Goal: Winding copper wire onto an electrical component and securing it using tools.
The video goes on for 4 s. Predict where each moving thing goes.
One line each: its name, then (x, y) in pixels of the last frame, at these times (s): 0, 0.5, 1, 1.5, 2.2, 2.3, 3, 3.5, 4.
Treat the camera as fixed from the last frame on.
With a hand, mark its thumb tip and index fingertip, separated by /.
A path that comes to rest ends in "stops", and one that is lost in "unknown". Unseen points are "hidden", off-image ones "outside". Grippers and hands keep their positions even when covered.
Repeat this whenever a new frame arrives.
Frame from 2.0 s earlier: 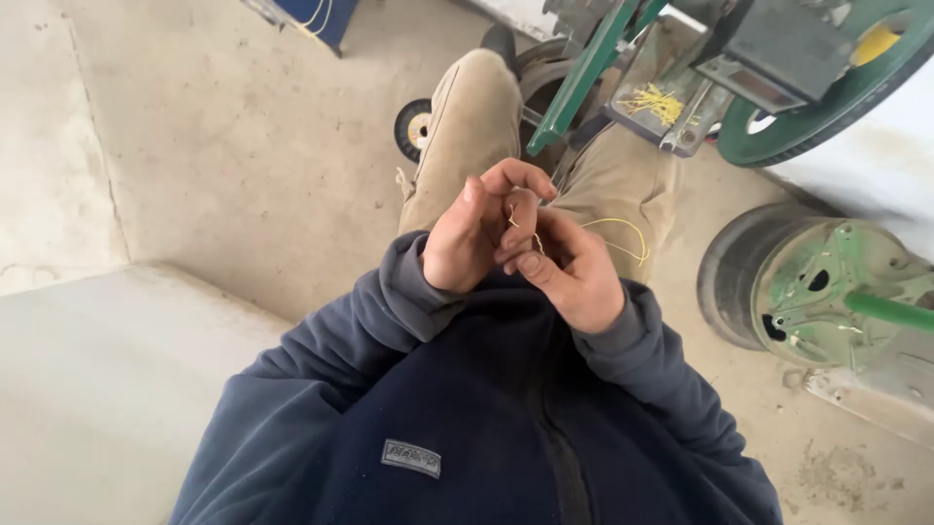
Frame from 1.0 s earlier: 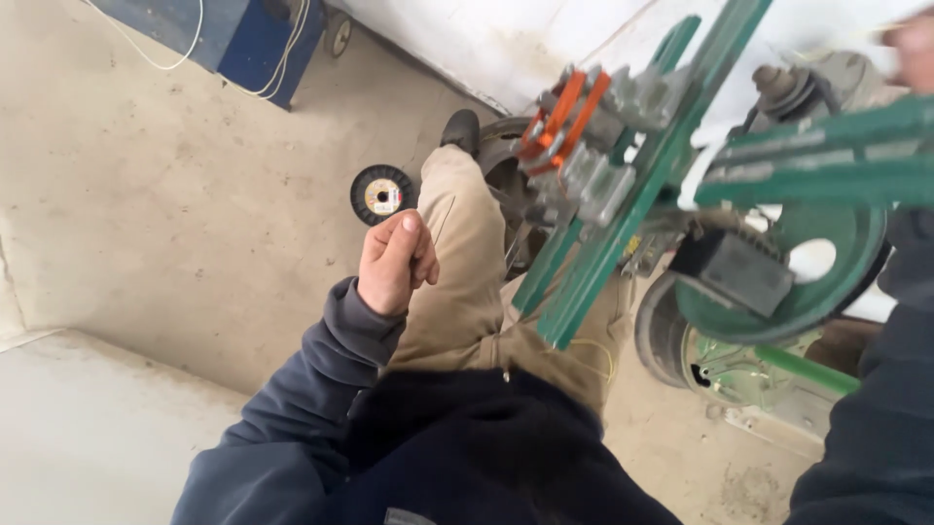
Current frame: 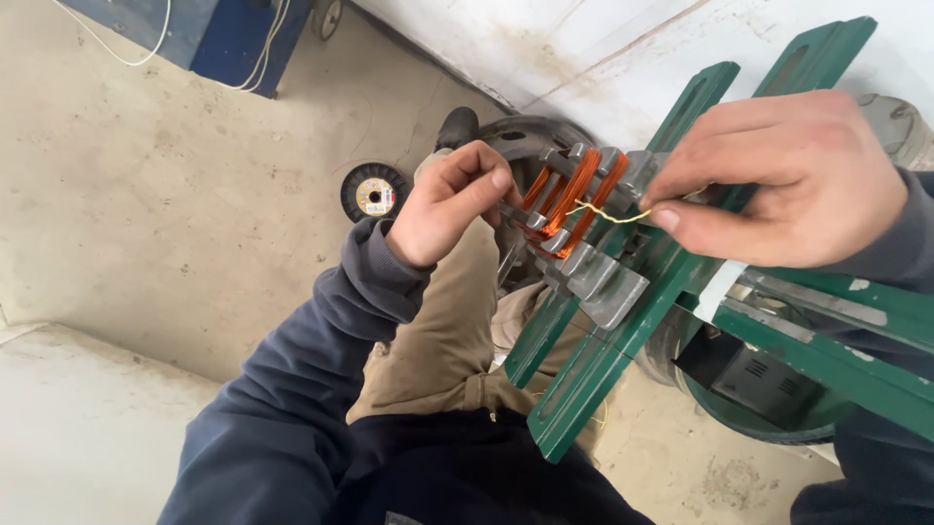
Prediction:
short yellow tie wire: (613, 217) (613, 219) (598, 209) (568, 195) (566, 194) (566, 194) (565, 194) (580, 184) (567, 193)
left hand: (500, 174)/(506, 186) (494, 158)/(494, 192) (520, 169)/(540, 176) (513, 190)/(508, 208) (573, 232)/(584, 217) (576, 235)/(579, 222) (555, 195)/(558, 186) (545, 197)/(573, 189) (524, 190)/(517, 182)
right hand: (671, 217)/(661, 196) (670, 217)/(663, 195) (637, 210)/(630, 189) (627, 205)/(625, 182) (603, 236)/(604, 206) (598, 228)/(600, 196) (590, 216)/(597, 196) (593, 198)/(574, 163) (621, 224)/(633, 205)

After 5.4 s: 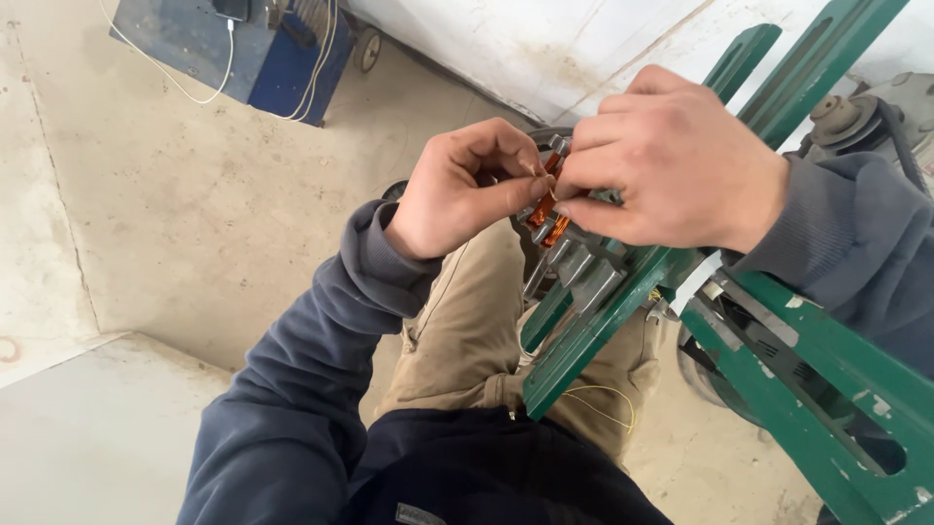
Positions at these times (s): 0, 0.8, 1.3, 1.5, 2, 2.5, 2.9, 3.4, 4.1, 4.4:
short yellow tie wire: (603, 413) (603, 413) (603, 413) (603, 413) (603, 413) (603, 413) (603, 413) (658, 466) (594, 435) (531, 199)
left hand: (538, 187)/(534, 171) (528, 203)/(544, 203) (519, 219)/(529, 210) (525, 218)/(535, 197) (519, 203)/(516, 190) (468, 299)/(455, 307) (596, 390)/(567, 383) (606, 391)/(619, 364) (576, 435)/(567, 426) (530, 250)/(523, 244)
right hand: (567, 209)/(574, 190) (585, 171)/(588, 156) (583, 141)/(597, 133) (574, 160)/(584, 147) (587, 162)/(590, 146) (874, 470)/(873, 455) (652, 415)/(663, 401) (671, 478)/(677, 473) (591, 429)/(604, 425) (606, 411)/(613, 400)

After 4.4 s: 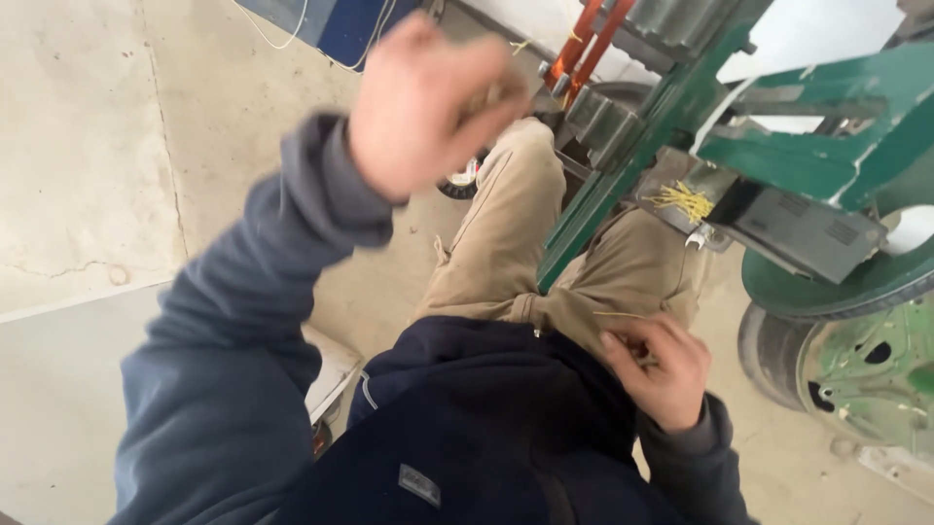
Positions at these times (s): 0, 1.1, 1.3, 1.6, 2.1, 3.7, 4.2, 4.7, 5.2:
green winding jig with copper coils: (679, 95) (679, 95) (679, 95) (679, 95) (665, 104) (626, 100) (621, 100) (635, 106) (635, 106)
short yellow tie wire: (514, 52) outside (531, 14) (535, 15) (540, 16) (518, 30) (487, 41) (503, 29) (487, 18)
left hand: (517, 119)/(509, 111) outside (562, 14)/(547, 2) (560, 27)/(543, 8) (556, 40)/(531, 39) (500, 12)/(559, 81) outside/(564, 72) (479, 51)/(502, 54) (446, 32)/(444, 14)
right hand: (605, 338)/(613, 327) (590, 349)/(594, 346) (590, 349)/(594, 345) (588, 348)/(592, 343) (587, 345)/(592, 341) (895, 163)/(904, 109) (529, 37)/(530, 5) (549, 28)/(547, 3) (560, 28)/(555, 3)

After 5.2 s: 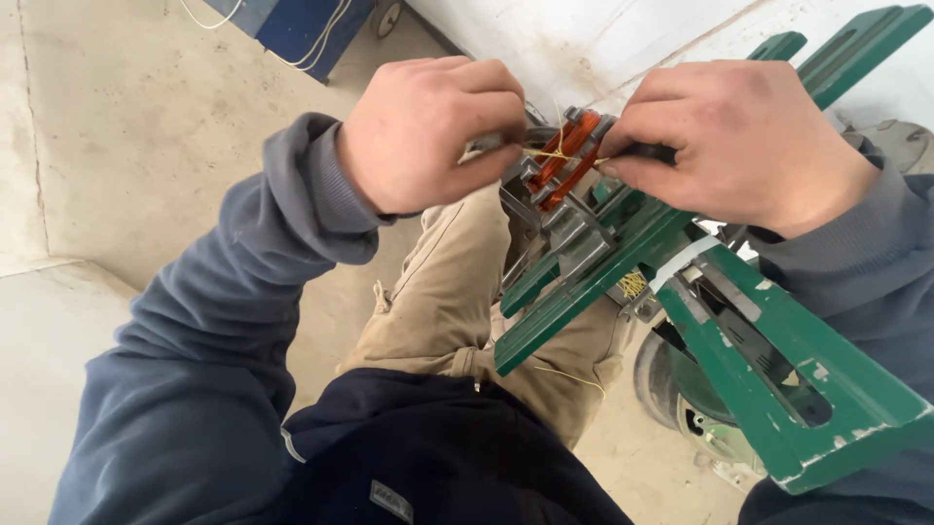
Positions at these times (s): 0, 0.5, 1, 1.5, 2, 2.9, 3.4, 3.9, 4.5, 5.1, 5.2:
short yellow tie wire: (562, 155) (596, 191) (586, 180) (593, 175) (579, 171) (595, 168) (611, 155) (599, 179) stops
left hand: (514, 153)/(516, 135) (553, 181)/(559, 190) (580, 194)/(589, 179) (575, 182)/(580, 175) (575, 175)/(582, 168) (558, 181)/(590, 171) (554, 195)/(587, 194) (580, 184)/(584, 172) (587, 181)/(608, 139) (583, 178)/(591, 159) (584, 179)/(591, 162)
right hand: (615, 167)/(613, 143) (626, 194)/(619, 171) (622, 172)/(605, 132) (616, 175)/(618, 151) (604, 198)/(618, 180) (619, 174)/(621, 147) (627, 149)/(645, 142) (639, 180)/(649, 159) (606, 193)/(617, 171) (631, 183)/(629, 125) (624, 187)/(619, 136)

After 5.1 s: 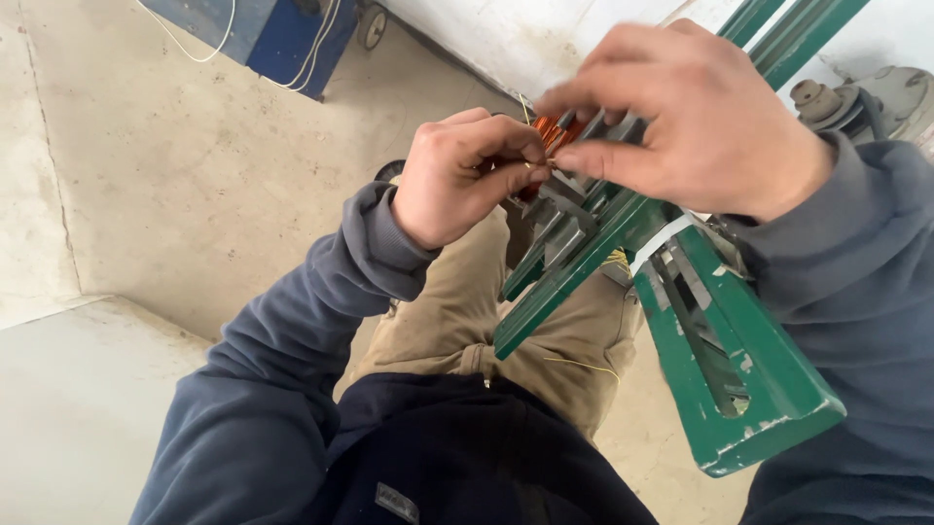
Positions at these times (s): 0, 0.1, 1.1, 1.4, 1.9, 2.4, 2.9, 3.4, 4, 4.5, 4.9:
short yellow tie wire: (540, 165) (543, 165) (540, 160) (549, 157) (562, 146) hidden hidden hidden hidden hidden hidden
curved yellow wire sleeve: (582, 363) (582, 363) (582, 363) (582, 363) (582, 363) (582, 363) (582, 363) (593, 357) (586, 358) (592, 318) (617, 393)
left hand: (533, 170)/(536, 149) (533, 170)/(536, 152) (513, 168)/(532, 162) (514, 178)/(536, 174) (513, 202)/(534, 191) (493, 282)/(512, 287) (506, 373)/(507, 327) (532, 368)/(550, 342) (577, 338)/(580, 342) (570, 307)/(568, 314) (601, 389)/(593, 377)
right hand: (566, 169)/(554, 112) (562, 174)/(549, 124) (562, 163)/(550, 138) (566, 157)/(571, 145) (610, 102)/(623, 102) (814, 439)/(820, 439) (606, 371)/(619, 353) (599, 358)/(605, 353) (567, 377)/(573, 378) (548, 408)/(560, 406) (617, 386)/(599, 395)

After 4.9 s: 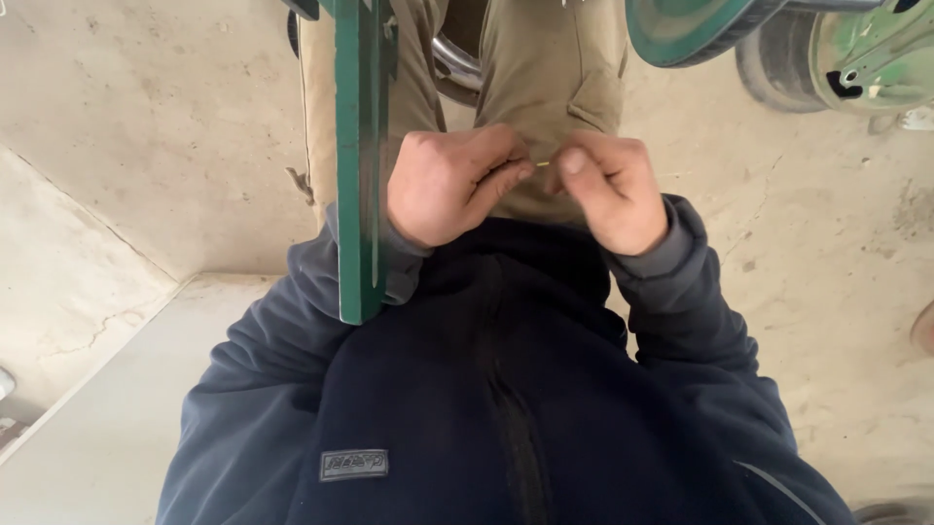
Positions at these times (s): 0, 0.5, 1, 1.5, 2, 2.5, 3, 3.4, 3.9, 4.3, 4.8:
curved yellow wire sleeve: (540, 163) (527, 165) (528, 159) (527, 159) (527, 158) (527, 156) (536, 133) (533, 133) (531, 144) (570, 184) hidden
left hand: (530, 169)/(516, 158) (520, 149)/(517, 174) (516, 143)/(517, 166) (513, 141)/(513, 169) (520, 158)/(509, 139) (514, 151)/(508, 141) (515, 154)/(508, 148) (519, 159)/(511, 152) (521, 176)/(518, 166) (553, 308)/(560, 293) (431, 204)/(436, 200)
right hand: (568, 153)/(558, 177) (547, 164)/(554, 161) (548, 170)/(554, 155) (537, 170)/(548, 152) (539, 165)/(547, 155) (537, 164)/(546, 154) (541, 162)/(551, 155) (532, 169)/(541, 156) (563, 155)/(563, 153) (587, 91)/(584, 90) (746, 87)/(747, 92)

